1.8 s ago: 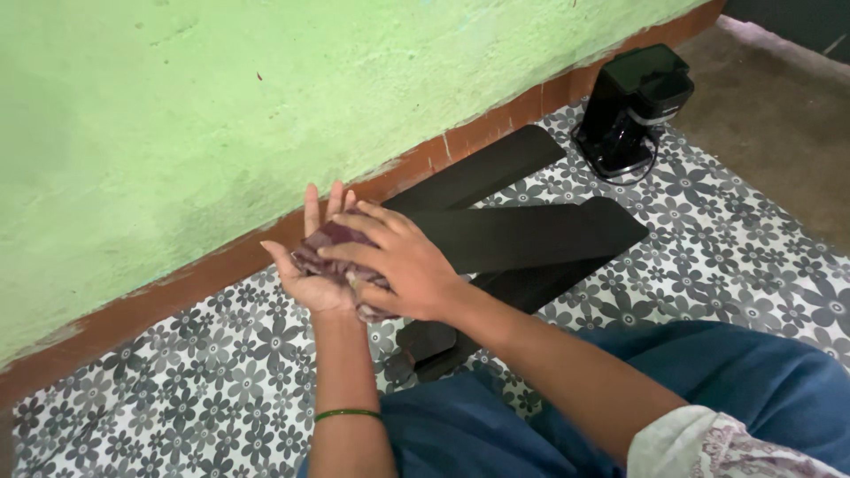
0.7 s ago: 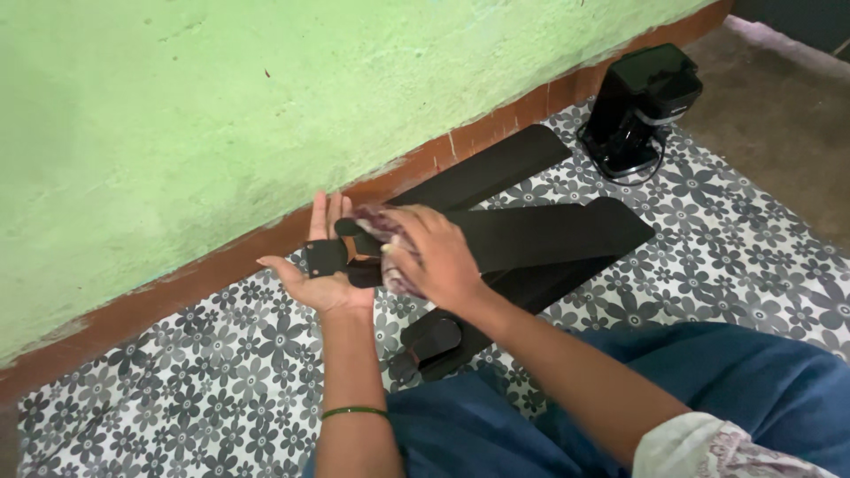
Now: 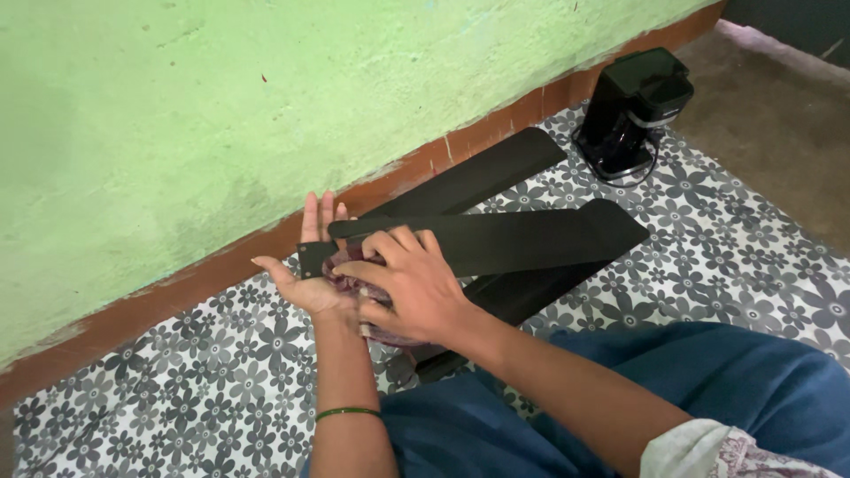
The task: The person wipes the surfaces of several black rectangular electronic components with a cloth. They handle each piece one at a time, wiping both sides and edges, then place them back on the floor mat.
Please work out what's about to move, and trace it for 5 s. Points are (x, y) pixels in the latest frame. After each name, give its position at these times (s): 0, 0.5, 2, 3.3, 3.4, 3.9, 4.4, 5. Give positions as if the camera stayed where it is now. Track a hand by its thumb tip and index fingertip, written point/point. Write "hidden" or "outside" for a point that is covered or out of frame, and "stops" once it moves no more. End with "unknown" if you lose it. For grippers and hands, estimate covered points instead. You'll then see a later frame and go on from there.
maroon patterned cloth: (365, 289) (423, 282) (400, 306) (381, 250) (405, 248) (370, 244) (435, 240) (411, 253)
left hand: (248, 259)/(315, 195) (250, 260)/(315, 199) (251, 257)/(317, 201) (260, 252)/(325, 201) stops
right hand: (366, 310)/(344, 272) (432, 298)/(411, 273) (395, 311)/(373, 292) (380, 241)/(373, 216) (403, 237)/(396, 216) (366, 223)/(358, 208) (433, 237)/(429, 206) (413, 249)/(408, 218)

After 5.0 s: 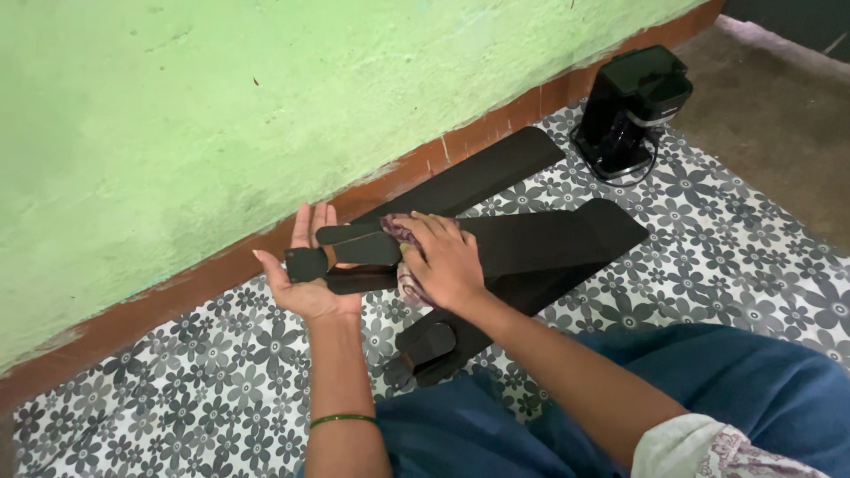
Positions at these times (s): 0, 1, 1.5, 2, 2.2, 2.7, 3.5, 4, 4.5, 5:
black fan blade: (438, 248) (408, 253) (391, 250) (379, 245) (372, 247) (366, 244) (394, 246) (392, 246) (398, 241) (398, 239)
maroon patterned cloth: (408, 255) (479, 247) (438, 242) (426, 237) (424, 240) (460, 241) (378, 243) (420, 236) (380, 241) (463, 220)
left hand: (254, 253)/(308, 206) (223, 256)/(255, 245) (217, 259)/(242, 212) (255, 267)/(249, 241) (247, 254)/(236, 219) (219, 243)/(237, 213) (226, 251)/(256, 223) (241, 248)/(259, 226) (221, 250)/(258, 221) (218, 250)/(256, 219)
right hand: (409, 251)/(404, 220) (477, 243)/(475, 211) (438, 240)/(431, 209) (428, 238)/(418, 205) (426, 244)/(417, 213) (459, 230)/(451, 204) (379, 244)/(360, 211) (414, 227)/(408, 202) (367, 230)/(360, 204) (457, 211)/(455, 188)

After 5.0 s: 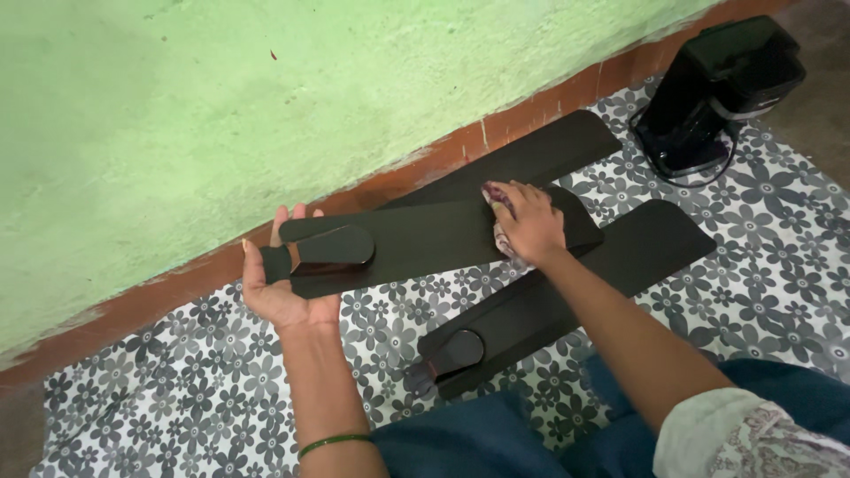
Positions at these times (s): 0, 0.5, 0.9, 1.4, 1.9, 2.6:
black fan blade: (432, 239) (420, 243) (417, 243) stops
maroon patterned cloth: (502, 219) (403, 242) (476, 226) (513, 221) (426, 242) (549, 225)
left hand: (242, 242)/(283, 209) (262, 234)/(280, 209) stops
right hand: (496, 209)/(496, 183) (400, 237)/(392, 204) (473, 219)/(469, 192) (507, 211)/(510, 185) (420, 241)/(414, 209) (542, 210)/(549, 186)

